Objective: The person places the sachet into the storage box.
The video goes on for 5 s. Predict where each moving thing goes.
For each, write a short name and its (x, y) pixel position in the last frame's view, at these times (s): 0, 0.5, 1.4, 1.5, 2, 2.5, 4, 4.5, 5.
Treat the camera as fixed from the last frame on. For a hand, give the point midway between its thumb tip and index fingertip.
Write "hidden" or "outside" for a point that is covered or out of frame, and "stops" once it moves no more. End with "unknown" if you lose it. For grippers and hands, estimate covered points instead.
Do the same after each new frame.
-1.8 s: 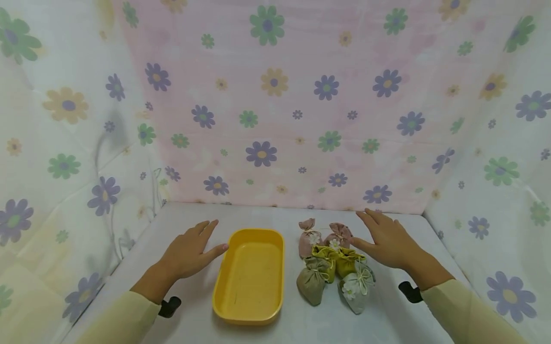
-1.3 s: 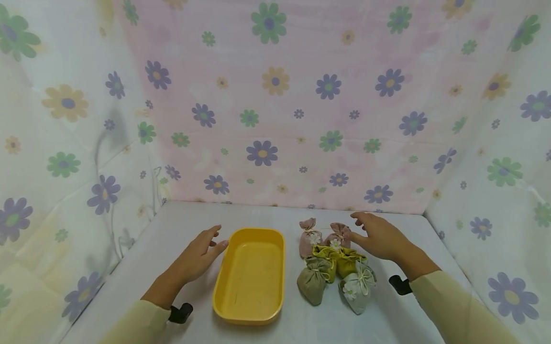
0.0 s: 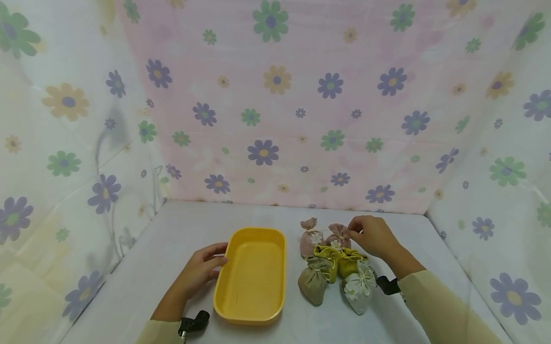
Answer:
pink sachet with white flower: (338, 237) (340, 237) (333, 228) (332, 227) (312, 227) (288, 230) (250, 242) stops
right hand: (341, 233) (341, 229) (335, 213) (333, 211) (313, 213) (288, 216) (246, 229) (243, 232) (252, 226)

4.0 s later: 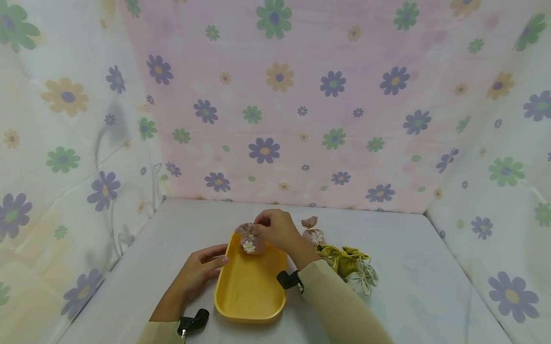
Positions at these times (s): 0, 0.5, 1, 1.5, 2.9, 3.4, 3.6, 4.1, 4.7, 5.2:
pale pink drawstring sachet: (313, 234) (313, 234) (313, 234) (313, 234) (313, 234) (307, 242) (306, 241) (300, 231) (300, 228) (294, 227)
right hand: (247, 227) (245, 231) (254, 225) (268, 215) (300, 220) (301, 219) (301, 217) (298, 212) (297, 205) (292, 202)

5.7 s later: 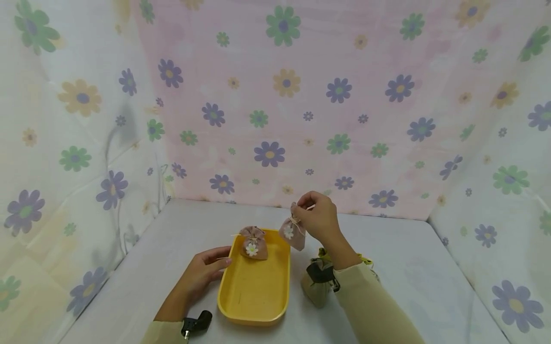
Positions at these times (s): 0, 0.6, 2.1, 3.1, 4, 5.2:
pale pink drawstring sachet: (293, 231) (284, 233) (278, 243) (283, 245) stops
right hand: (290, 207) (282, 210) (273, 225) (281, 228) (311, 240) (328, 251)

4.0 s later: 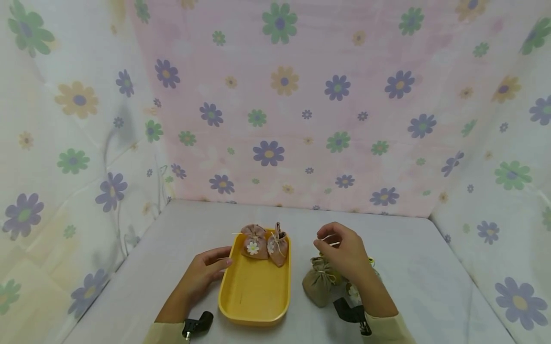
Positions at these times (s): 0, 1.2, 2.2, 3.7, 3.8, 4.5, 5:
yellow drawstring sachet: (327, 255) (327, 255) (331, 257) (319, 247) (317, 246) (297, 249) (281, 251)
right hand: (311, 240) (329, 251) (331, 249) (319, 230) (318, 230) (296, 231) (278, 232)

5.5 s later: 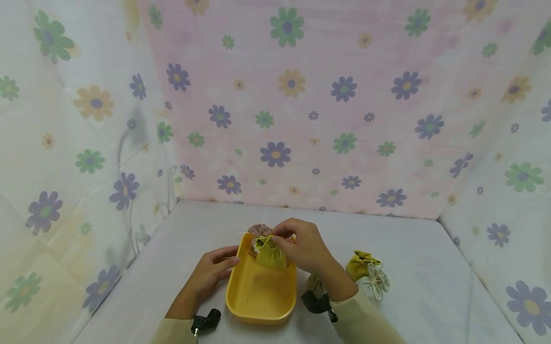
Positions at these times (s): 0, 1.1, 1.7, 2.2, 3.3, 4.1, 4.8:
yellow drawstring sachet: (269, 254) (259, 260) stops
right hand: (266, 238) (252, 244) (253, 246) (266, 243) (336, 240) (354, 249) (357, 258)

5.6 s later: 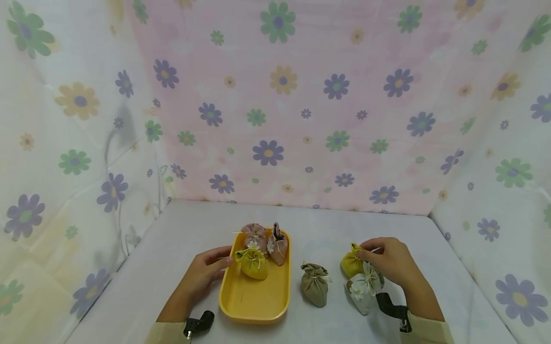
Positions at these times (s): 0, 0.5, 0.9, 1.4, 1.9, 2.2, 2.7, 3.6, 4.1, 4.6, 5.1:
yellow drawstring sachet: (352, 262) (352, 260) (353, 256) (353, 254) (346, 256) (341, 256) (331, 252) (291, 253) (277, 259) (276, 266) (275, 270)
right hand: (351, 250) (353, 247) (353, 242) (353, 239) (345, 240) (342, 238) (328, 234) (284, 236) (271, 243) (268, 249) (269, 254)

